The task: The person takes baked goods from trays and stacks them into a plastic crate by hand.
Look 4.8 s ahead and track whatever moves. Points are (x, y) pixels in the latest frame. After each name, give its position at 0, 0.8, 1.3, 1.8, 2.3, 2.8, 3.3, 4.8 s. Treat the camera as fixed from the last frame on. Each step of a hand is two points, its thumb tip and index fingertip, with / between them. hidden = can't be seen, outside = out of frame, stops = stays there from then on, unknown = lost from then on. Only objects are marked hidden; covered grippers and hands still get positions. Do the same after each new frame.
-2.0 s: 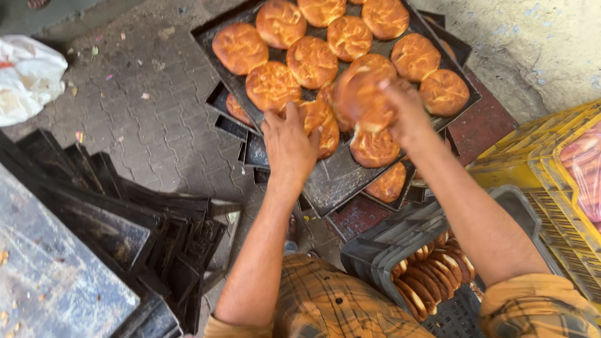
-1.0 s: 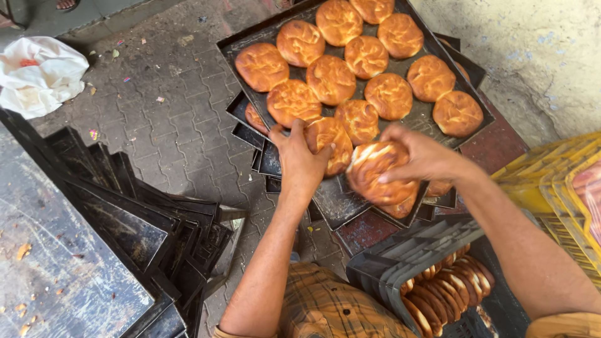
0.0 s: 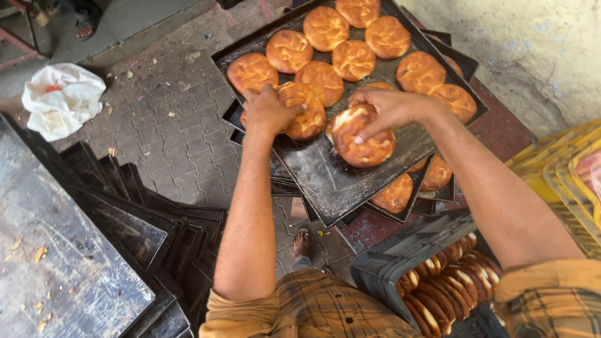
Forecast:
stack of golden buns: (362, 135) (362, 137) (400, 81) (388, 100) (397, 82) (401, 77) (403, 132) (547, 335)
stack of golden buns: (300, 111) (302, 106) (315, 142) (325, 138) (344, 128) (373, 141) (374, 79) (564, 316)
left hand: (305, 110)/(269, 91) (307, 115)/(280, 78) (320, 152)/(313, 93) (329, 148)/(349, 90) (350, 136)/(332, 97) (386, 144)/(368, 105) (379, 105)/(365, 54) (585, 304)/(574, 297)
right hand: (359, 147)/(353, 108) (365, 147)/(360, 111) (413, 81)/(412, 68) (410, 102)/(396, 88) (423, 79)/(410, 69) (435, 78)/(420, 66) (409, 162)/(424, 104) (510, 335)/outside

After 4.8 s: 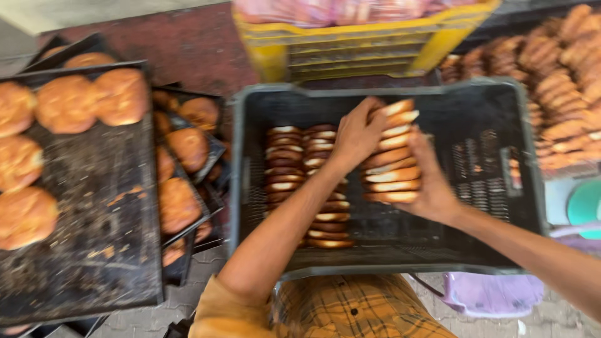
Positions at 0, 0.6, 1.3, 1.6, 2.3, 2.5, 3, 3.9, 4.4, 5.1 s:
stack of golden buns: (393, 164) (365, 162) (367, 161) (371, 157) (368, 159) (365, 175) stops
stack of golden buns: (396, 124) (365, 135) (359, 135) (366, 132) (368, 132) (353, 145) stops
stack of golden buns: hidden hidden hidden hidden hidden hidden (58, 251) (76, 214) (111, 230) (90, 301)
stack of golden buns: hidden hidden hidden hidden hidden hidden (121, 141) (117, 137) (120, 152) (110, 188)
left hand: (385, 112)/(382, 110) (358, 142)/(355, 127) (367, 186)/(364, 142) (368, 185)/(368, 138) (365, 168)/(359, 121) (330, 171)/(307, 118) (76, 244)/(21, 247) (86, 208)/(43, 204) (128, 241)/(94, 210) (94, 304)/(64, 280)
right hand: (377, 200)/(404, 129) (361, 187)/(391, 142) (378, 118)/(378, 124) (388, 115)/(386, 124) (376, 196)/(392, 143) (388, 195)/(396, 139) (176, 160)/(157, 139) (135, 139)/(99, 113) (137, 155)/(106, 136) (122, 192)/(101, 167)

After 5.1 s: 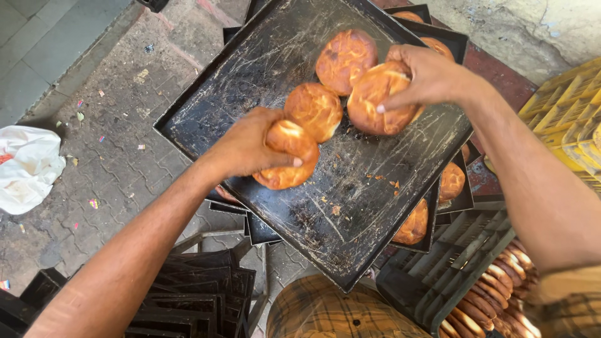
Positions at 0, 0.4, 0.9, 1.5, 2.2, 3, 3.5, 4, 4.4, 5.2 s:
stack of golden buns: (285, 154) (281, 170) (262, 158) (322, 114) (288, 121) (271, 119) (334, 52) (374, 75) (509, 75) (455, 267)
stack of golden buns: (384, 98) (404, 132) (517, 108) (438, 125) (382, 91) (336, 105) (359, 113) (370, 116) (490, 122) (453, 290)
left hand: (297, 163)/(280, 117) (287, 185)/(285, 147) (260, 172)/(277, 134) (326, 129)/(346, 80) (295, 135)/(299, 85) (273, 131)/(283, 92) (337, 77)/(331, 30) (361, 44)/(366, 56) (512, 32)/(508, 52) (448, 262)/(442, 250)
right hand: (384, 108)/(385, 72) (392, 139)/(373, 82) (531, 112)/(512, 82) (428, 137)/(443, 83) (380, 104)/(382, 49) (349, 119)/(337, 79) (362, 143)/(374, 77) (354, 149)/(399, 61) (449, 155)/(536, 80) (441, 313)/(473, 263)

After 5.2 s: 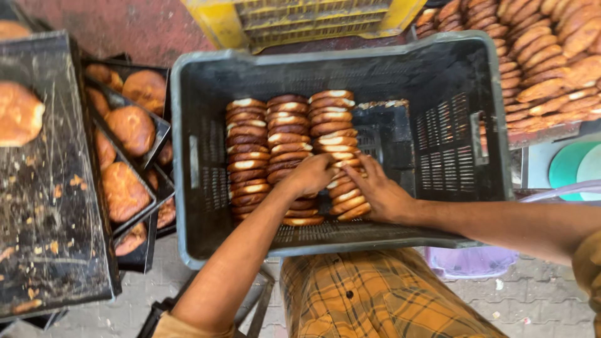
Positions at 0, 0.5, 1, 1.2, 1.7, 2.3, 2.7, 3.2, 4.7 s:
stack of golden buns: (342, 174) (350, 176) (349, 172) (352, 171) (347, 168) (347, 173) (346, 167) (344, 160) (320, 178)
stack of golden buns: (349, 195) (349, 200) (345, 197) (346, 197) (351, 192) (346, 205) (348, 204) (349, 202) (320, 230)
single round golden bun: (14, 114) (14, 114) (14, 114) (14, 114) (14, 114) (14, 114) (29, 99) (336, 180) hidden
left hand: (336, 174)/(330, 167) (337, 179)/(339, 155) (338, 186)/(356, 152) (338, 183)/(355, 155) (333, 209)/(359, 159) (334, 218)/(373, 179) (348, 210)/(377, 180) (335, 212)/(367, 180) (353, 218)/(365, 180)
right hand: (362, 217)/(342, 162) (362, 213)/(378, 179) (350, 207)/(362, 185) (342, 210)/(354, 185) (346, 193)/(345, 194) (160, 128)/(135, 103) (69, 126)/(21, 71) (364, 182)/(352, 170) (368, 214)/(371, 198)

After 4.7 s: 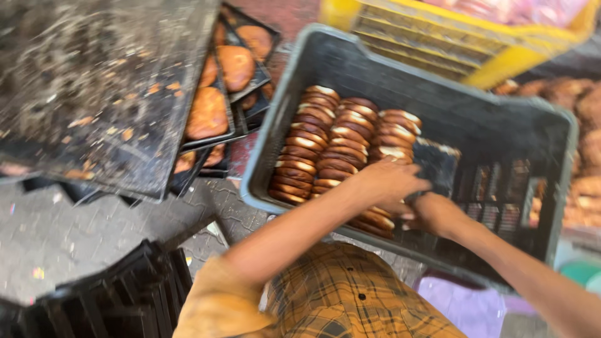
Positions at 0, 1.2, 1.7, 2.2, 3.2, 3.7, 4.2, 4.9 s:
scratched black baking tray: (94, 84) (144, 104) outside outside hidden hidden hidden hidden
stack of golden buns: hidden hidden hidden hidden (161, 156) (147, 104) (139, 103) (138, 67)
stack of golden buns: hidden hidden (63, 224) (63, 224) (157, 145) (155, 88) (147, 84) (136, 51)
left hand: (406, 219)/(427, 189) (41, 267)/(33, 239) outside outside (165, 164)/(142, 141) (150, 104)/(128, 85) (152, 105)/(125, 68) (149, 80)/(125, 32)
right hand: (405, 228)/(412, 215) (108, 123)/(120, 90) outside (115, 263)/(111, 232) (209, 162)/(210, 122) (199, 104)/(205, 66) (197, 108)/(196, 67) (191, 82)/(186, 35)

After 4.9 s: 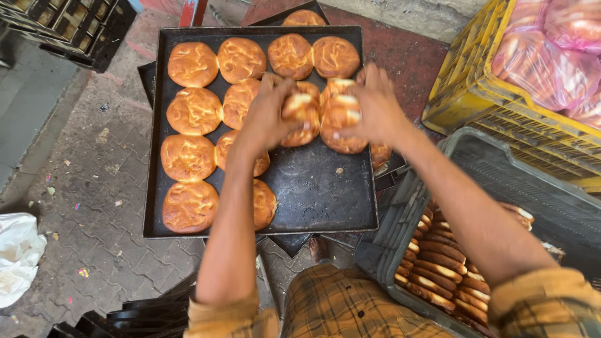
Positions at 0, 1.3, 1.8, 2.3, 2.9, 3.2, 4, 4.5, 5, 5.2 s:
stack of golden buns: (299, 115) (285, 56) (288, 90) (300, 160) (339, 183) (407, 182) outside outside (598, 262) (594, 269)
stack of golden buns: (343, 120) (333, 61) (340, 86) (350, 224) (348, 227) (421, 233) (587, 301) (581, 289) (576, 283) (579, 294)
left hand: (305, 129)/(298, 83) (300, 62)/(283, 29) (299, 105)/(279, 68) (308, 170)/(278, 132) (312, 147)/(319, 150) (353, 143)/(370, 149) (581, 252)/(567, 245) (562, 247)/(576, 240) (586, 257)/(583, 242) (578, 267)/(577, 249)
right hand: (337, 135)/(345, 91) (325, 77)/(340, 30) (330, 110)/(338, 64) (348, 235)/(337, 181) (332, 240)/(351, 160) (359, 245)/(396, 165) (516, 295)/(591, 274) (510, 282)/(581, 271) (502, 281)/(562, 251) (521, 287)/(563, 241)

